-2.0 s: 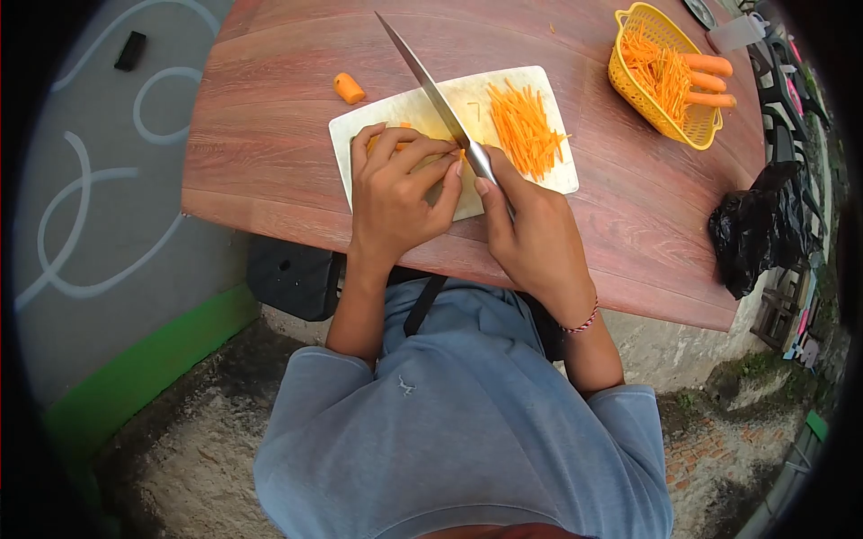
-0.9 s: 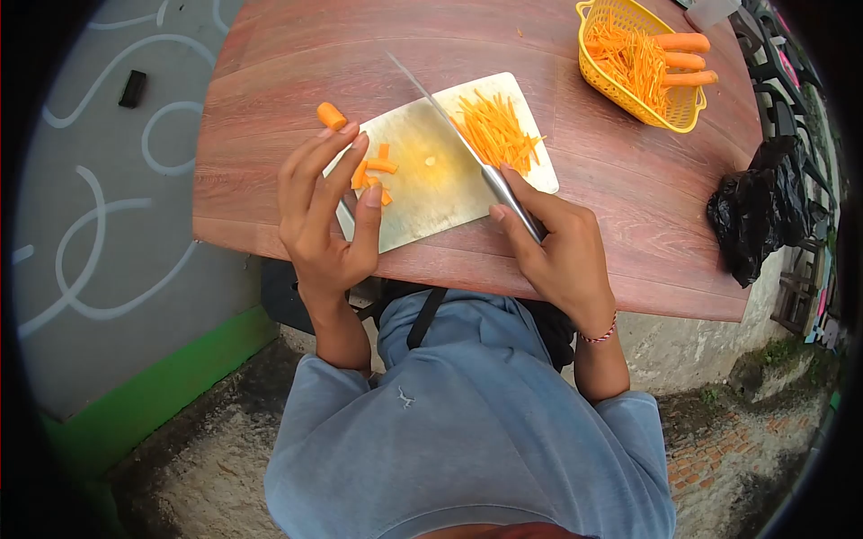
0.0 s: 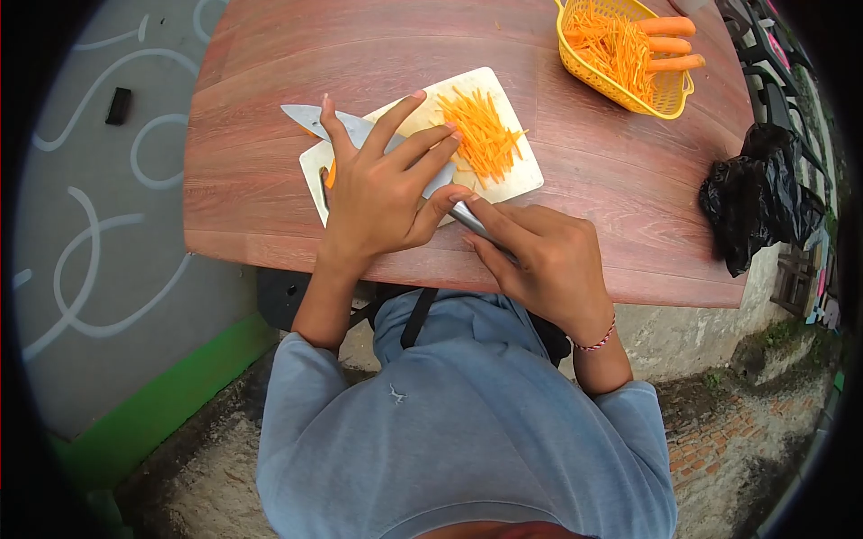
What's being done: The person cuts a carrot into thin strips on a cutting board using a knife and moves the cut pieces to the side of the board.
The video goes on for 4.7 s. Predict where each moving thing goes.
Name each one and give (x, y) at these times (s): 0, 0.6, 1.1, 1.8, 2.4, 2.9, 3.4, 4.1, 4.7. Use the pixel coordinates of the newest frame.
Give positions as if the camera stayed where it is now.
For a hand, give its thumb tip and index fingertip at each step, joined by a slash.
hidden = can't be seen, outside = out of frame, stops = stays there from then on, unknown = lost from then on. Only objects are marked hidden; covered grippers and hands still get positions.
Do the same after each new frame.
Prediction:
steel kitchen knife: (434, 181) (409, 171) (409, 160) (410, 158) (429, 146) (415, 152) (407, 165) (423, 148) (409, 168)
carrot slice: (339, 174) (339, 174) (334, 168) (378, 185) (399, 168) stops
left hand: (472, 189)/(451, 143) (337, 195)/(336, 190) (365, 209)/(345, 181) (377, 194)/(378, 186) (400, 175)/(399, 154) (403, 183)/(404, 169) stops
right hand: (474, 241)/(465, 193) (466, 243)/(465, 204) (468, 244)/(467, 201) (467, 243)/(467, 202) (477, 237)/(476, 194) (462, 233)/(458, 188) (443, 254)/(443, 200) (455, 226)/(455, 178) (445, 248)/(441, 195)

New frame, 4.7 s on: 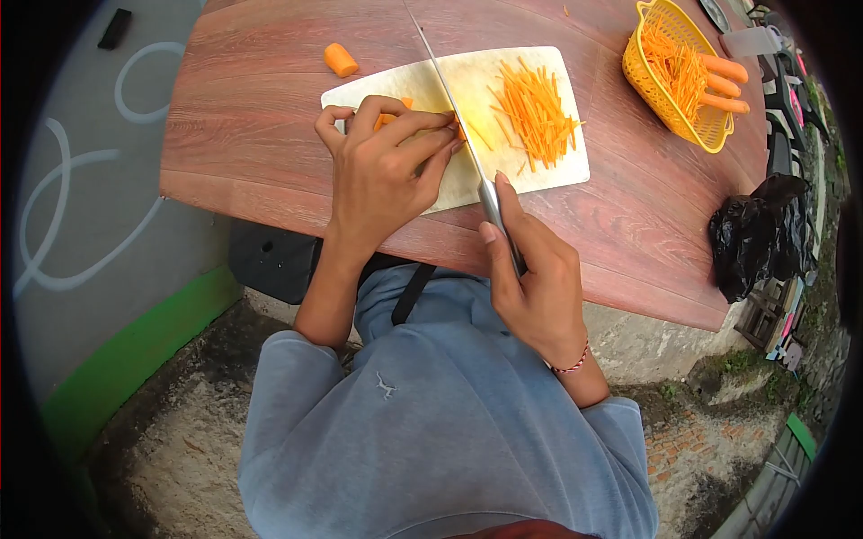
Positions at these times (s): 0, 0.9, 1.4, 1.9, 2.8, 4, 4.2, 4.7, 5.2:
steel kitchen knife: (464, 133) (478, 119) (462, 136) (465, 127) (467, 143) (465, 127) (473, 124) (502, 128) (467, 134)
right hand: (487, 231)/(495, 172) (500, 219)/(507, 166) (479, 233)/(489, 172) (483, 208)/(492, 151) (488, 239)/(498, 179) (489, 216)/(493, 162) (494, 224)/(500, 172) (507, 222)/(517, 176) (490, 228)/(495, 178)

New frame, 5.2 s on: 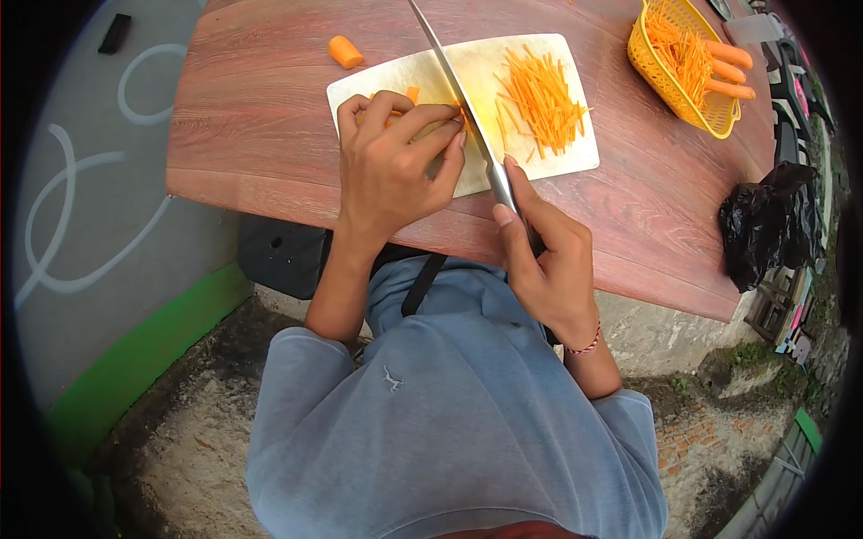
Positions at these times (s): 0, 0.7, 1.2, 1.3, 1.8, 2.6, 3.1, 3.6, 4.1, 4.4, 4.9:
steel kitchen knife: (473, 121) (454, 98) (490, 107) (478, 111) (465, 119) (548, 144) (546, 116) (491, 120) (491, 116) (493, 116) (484, 117)
carrot slice: hidden hidden hidden hidden hidden hidden (437, 115) (415, 118) (474, 124) stops
left hand: (452, 140)/(454, 128) (448, 140)/(452, 128) (449, 137)/(460, 123) (449, 137)/(460, 123) (426, 122)/(436, 110) (552, 169)/(553, 116) (408, 60)/(399, 45) (405, 122)/(394, 108) (454, 114)/(459, 102) (457, 132)/(452, 111) (462, 137)/(459, 120)
right hand: (500, 215)/(503, 165) (481, 173)/(485, 122) (519, 192)/(521, 141) (510, 197)/(512, 144) (500, 208)/(501, 157) (560, 221)/(577, 171) (565, 219)/(575, 171) (524, 219)/(523, 178) (524, 209)/(518, 169) (521, 209)/(524, 170) (517, 204)/(519, 169)

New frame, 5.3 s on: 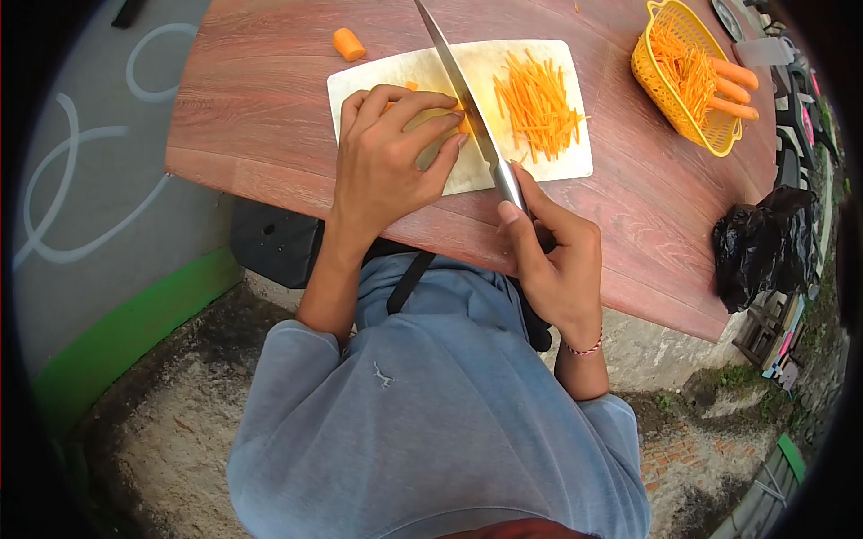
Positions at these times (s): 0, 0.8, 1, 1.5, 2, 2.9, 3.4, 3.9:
steel kitchen knife: (477, 124) (464, 115) (468, 106) (475, 128) (471, 132) (480, 124) (468, 131) (479, 118)
right hand: (504, 210)/(510, 177) (475, 200)/(492, 151) (487, 194)/(498, 149) (496, 209)/(502, 169) (486, 221)/(500, 172) (505, 216)/(512, 176) (478, 220)/(495, 175) (500, 207)/(511, 168)

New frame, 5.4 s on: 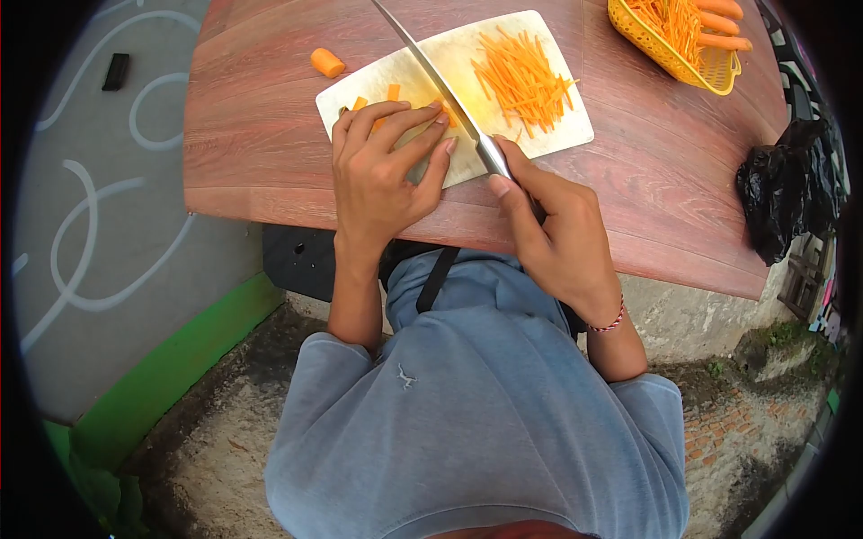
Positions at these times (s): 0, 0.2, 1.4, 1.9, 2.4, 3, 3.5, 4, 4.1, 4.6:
steel kitchen knife: (457, 108) (450, 111) (466, 103) (449, 114) (428, 99) (467, 103) (493, 90) (496, 110) (504, 114) (486, 106)
left hand: (438, 143)/(441, 123) (436, 143)/(439, 126) (434, 143)/(443, 123) (433, 145)/(440, 126) (440, 147)/(438, 129) (436, 143)/(446, 115) (356, 138)/(355, 104) (505, 150)/(490, 97) (526, 154)/(502, 92) (344, 88)/(339, 58)
right hand: (495, 189)/(498, 149) (491, 193)/(494, 153) (500, 177)/(502, 142) (489, 194)/(492, 155) (460, 167)/(470, 128) (504, 185)/(507, 147) (517, 172)/(521, 134) (529, 200)/(530, 146) (529, 199)/(529, 146) (521, 198)/(527, 146)

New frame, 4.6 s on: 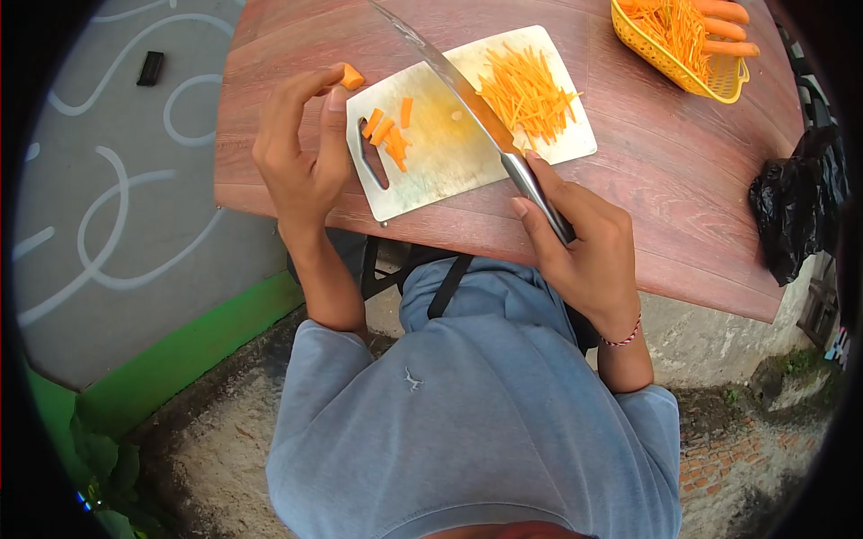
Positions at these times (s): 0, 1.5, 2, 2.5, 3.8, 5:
steel kitchen knife: (484, 119) (461, 120) (461, 121) (461, 122) (475, 110) (455, 123)
carrot slice: (372, 123) (367, 120) (362, 120) hidden (452, 120) (453, 121)
left hand: (355, 102)/(350, 75) (367, 135)/(354, 132) (363, 130)/(354, 129) (397, 116)/(386, 97) (442, 136)/(441, 119) (445, 136)/(444, 127)
right hand: (517, 206)/(523, 156) (498, 209)/(507, 160) unknown

